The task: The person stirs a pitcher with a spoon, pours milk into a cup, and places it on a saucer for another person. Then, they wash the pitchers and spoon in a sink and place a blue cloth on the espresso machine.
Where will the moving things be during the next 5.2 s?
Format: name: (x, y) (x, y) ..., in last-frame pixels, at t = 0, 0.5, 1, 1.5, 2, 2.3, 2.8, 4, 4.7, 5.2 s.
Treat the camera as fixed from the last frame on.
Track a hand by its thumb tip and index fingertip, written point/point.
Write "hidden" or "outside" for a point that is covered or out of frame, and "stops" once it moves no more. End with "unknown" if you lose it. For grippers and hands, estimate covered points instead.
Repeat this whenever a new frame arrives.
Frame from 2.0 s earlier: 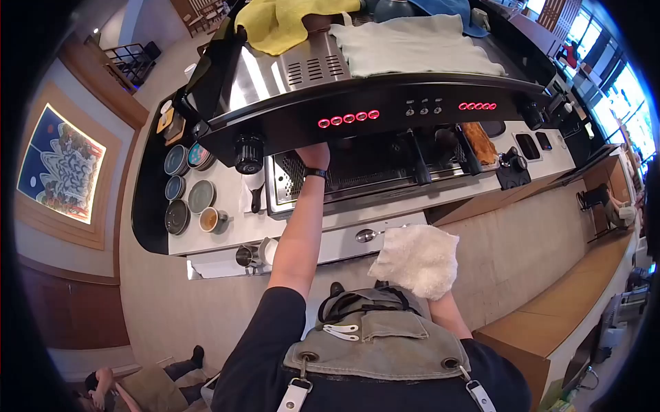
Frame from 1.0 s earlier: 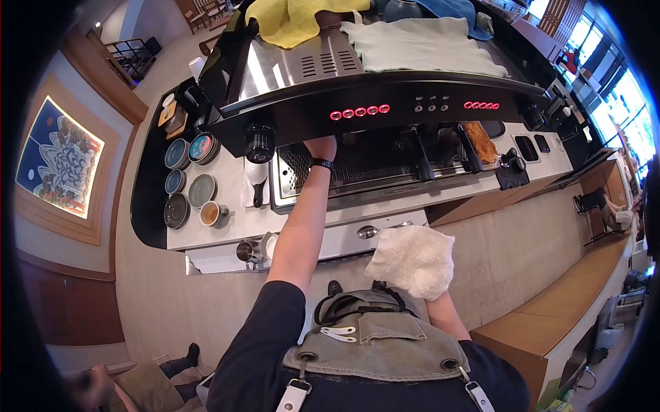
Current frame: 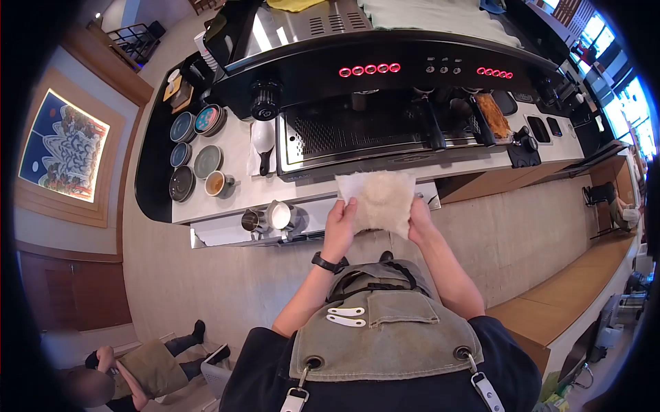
white cloth: (378, 200) (359, 210) (318, 214) (291, 138) (297, 133) stops
long metal spoon: (387, 193) (387, 193) (387, 193) (387, 193) (387, 193) (383, 200) (389, 200) (354, 238) (384, 220) (384, 236)
left hand: (356, 202)/(358, 197) (345, 204)/(346, 190) (291, 210)/(299, 206) (275, 139)/(270, 127) (245, 178)/(246, 171) (278, 246)/(280, 243) (283, 239)/(293, 241) (288, 242)/(298, 248) (286, 237)/(297, 244) (286, 236)/(298, 243)
right hand: (400, 189)/(384, 184) (369, 208)/(363, 196) (333, 195)/(319, 186) (294, 139)/(303, 117) (327, 172)/(332, 162) (403, 208)/(400, 198) (401, 203)/(399, 198) (366, 260)/(364, 257) (410, 233)/(407, 226) (404, 232)/(401, 231)

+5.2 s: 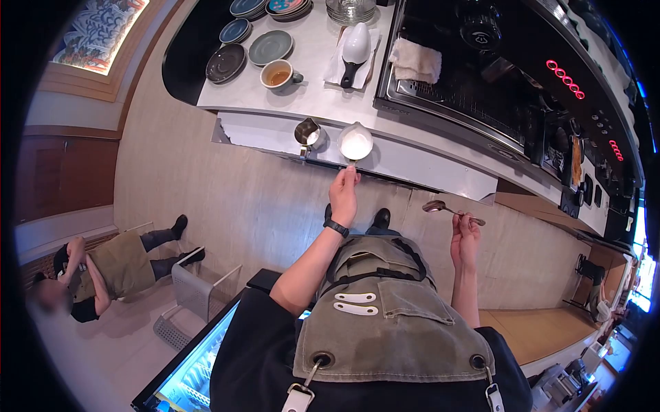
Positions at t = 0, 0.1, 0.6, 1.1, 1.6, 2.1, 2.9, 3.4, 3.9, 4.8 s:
large steel milk pitcher: (355, 143) (357, 143) (355, 151) (358, 144) (359, 143) (359, 145) (358, 150) (360, 144) (364, 143) (371, 147)
left hand: (349, 166)/(358, 179) (352, 167)/(359, 177) (351, 174)/(358, 184) (354, 169)/(361, 179) (354, 169)/(364, 174) (354, 169)/(363, 178) (357, 174)/(365, 184) (358, 170)/(368, 176) (362, 170)/(371, 177) (372, 172)/(376, 177)

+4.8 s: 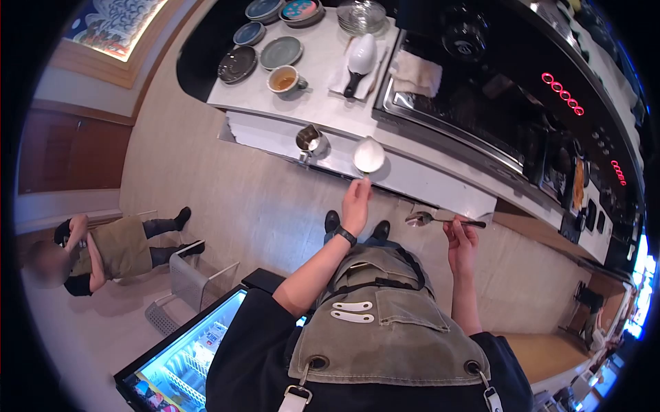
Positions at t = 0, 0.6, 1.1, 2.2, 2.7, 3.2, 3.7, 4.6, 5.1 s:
long metal spoon: (439, 220) (407, 201) (344, 185) (313, 168) (350, 197) (370, 198) (399, 237) (324, 173) (341, 195)
large steel milk pitcher: (368, 157) (368, 157) (368, 157) (368, 157) (368, 157) (369, 159) (388, 202) (318, 146) (319, 143)
small steel pitcher: (310, 141) (310, 141) (310, 141) (310, 141) (310, 141) (315, 144) (354, 152) stops
left hand: (366, 181)/(370, 187) (258, 68)/(263, 72) (278, 48)/(281, 54) (279, 95)/(290, 52) (284, 136)/(284, 121) (315, 158)/(308, 132) (351, 165)/(342, 140) (285, 168)/(290, 170) (301, 164)/(312, 168)
right hand: (458, 223)/(457, 217) (427, 211)/(428, 204) (361, 196)/(365, 188) (331, 177)/(334, 170) (375, 194)/(377, 187) (366, 182)/(361, 188) (387, 231)/(381, 239) (310, 171)/(307, 175) (305, 173)/(310, 174)

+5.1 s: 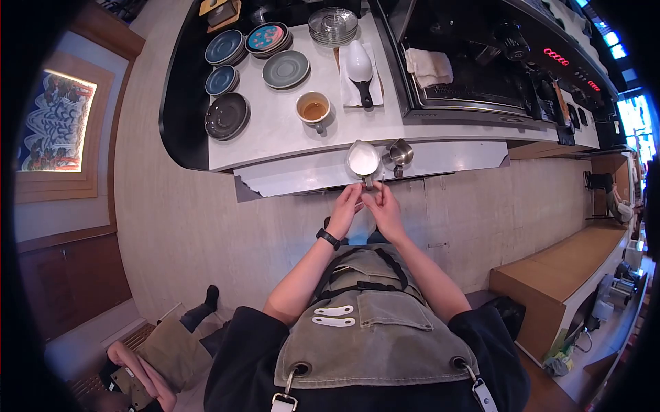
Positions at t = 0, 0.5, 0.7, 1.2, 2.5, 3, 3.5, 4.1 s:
long metal spoon: (412, 197) (444, 211) (452, 203) (444, 198) (370, 176) (372, 167) (366, 159) (372, 163)
left hand: (357, 187)/(364, 186) (363, 183)/(371, 192) (363, 185)/(370, 197) (364, 183)/(371, 194) (367, 186)/(375, 193) stops
right hand: (369, 194)/(369, 192) (445, 214)/(443, 209) (463, 208)/(460, 202) (456, 204)/(455, 197) (386, 191)/(372, 181) (385, 183)/(377, 174) (381, 174)/(370, 163) (388, 178)/(378, 170)

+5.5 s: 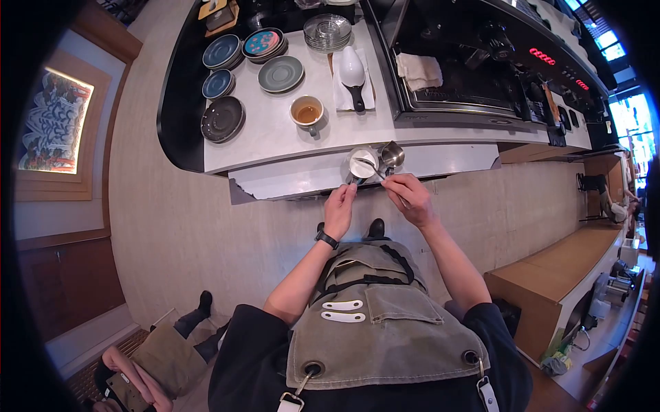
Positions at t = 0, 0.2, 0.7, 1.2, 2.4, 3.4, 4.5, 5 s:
long metal spoon: (377, 173) (386, 176) (400, 177) stops
large steel milk pitcher: (361, 164) (361, 168) (373, 163) stops
left hand: (352, 187)/(354, 194) (350, 189)/(348, 196) (354, 173)/(351, 186) (365, 164)/(356, 178) (377, 151)/(358, 160) (379, 151)/(357, 160) stops
right hand: (388, 192)/(385, 183) (396, 197)/(392, 189) (406, 194)/(404, 188) (404, 198)/(405, 190) (397, 198)/(400, 190) stops

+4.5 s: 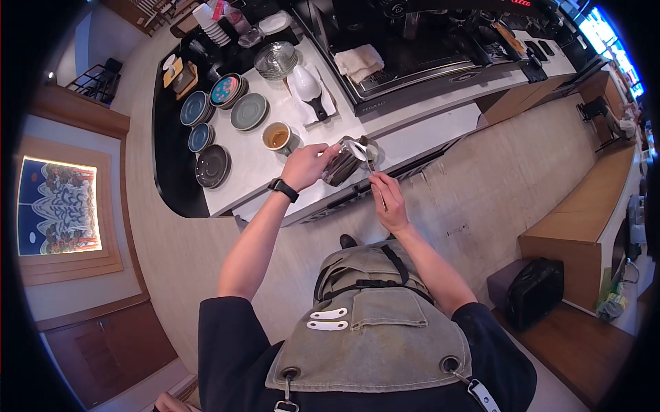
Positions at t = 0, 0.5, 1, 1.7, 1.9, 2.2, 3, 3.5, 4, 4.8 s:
long metal spoon: (371, 169) (371, 168) (370, 167) (357, 161) (346, 156) (318, 153) (267, 157) stops
large steel milk pitcher: (344, 161) (345, 160) (344, 159) (328, 153) (315, 152) (288, 150) (241, 157) stops
left hand: (337, 146)/(330, 160) (338, 147)/(327, 159) (336, 147)/(324, 163) (316, 144)/(309, 163) (301, 142)/(297, 163) (269, 143)/(271, 163) (225, 148)/(229, 168) (229, 142)/(231, 161) (230, 140)/(228, 160) (232, 141)/(233, 157)
right hand: (374, 187)/(372, 177) (375, 186)/(373, 176) (374, 186)/(371, 176) (363, 179)/(359, 168) (355, 176)/(348, 164) (331, 172)/(320, 160) (278, 171)/(268, 160) (276, 167)/(269, 157) stops

